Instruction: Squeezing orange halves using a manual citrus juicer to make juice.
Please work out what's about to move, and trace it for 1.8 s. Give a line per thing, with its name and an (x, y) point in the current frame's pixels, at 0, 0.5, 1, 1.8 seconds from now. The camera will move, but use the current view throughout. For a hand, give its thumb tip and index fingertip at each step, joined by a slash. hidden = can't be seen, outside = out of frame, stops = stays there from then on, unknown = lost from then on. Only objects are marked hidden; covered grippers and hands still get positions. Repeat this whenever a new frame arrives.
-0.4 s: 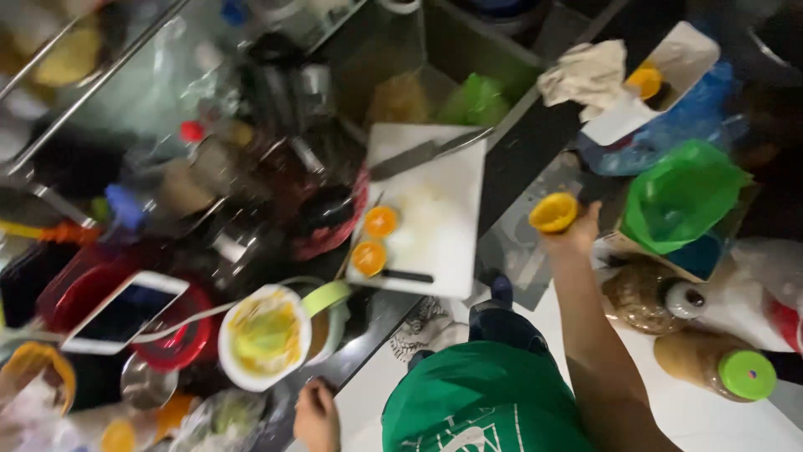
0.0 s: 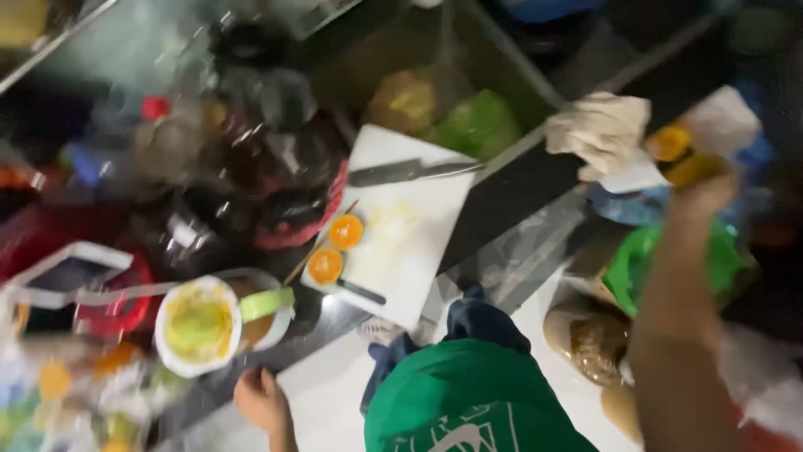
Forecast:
white juicer strainer top with green reamer: (198, 326) (198, 326) (198, 326) (209, 314)
left hand: (265, 367)/(254, 367) (242, 365)/(221, 363) (173, 336)/(162, 331) (188, 322)/(175, 327)
right hand: (735, 172)/(714, 150) (615, 138)/(614, 131) (237, 255)/(232, 245) (242, 261)/(254, 248)

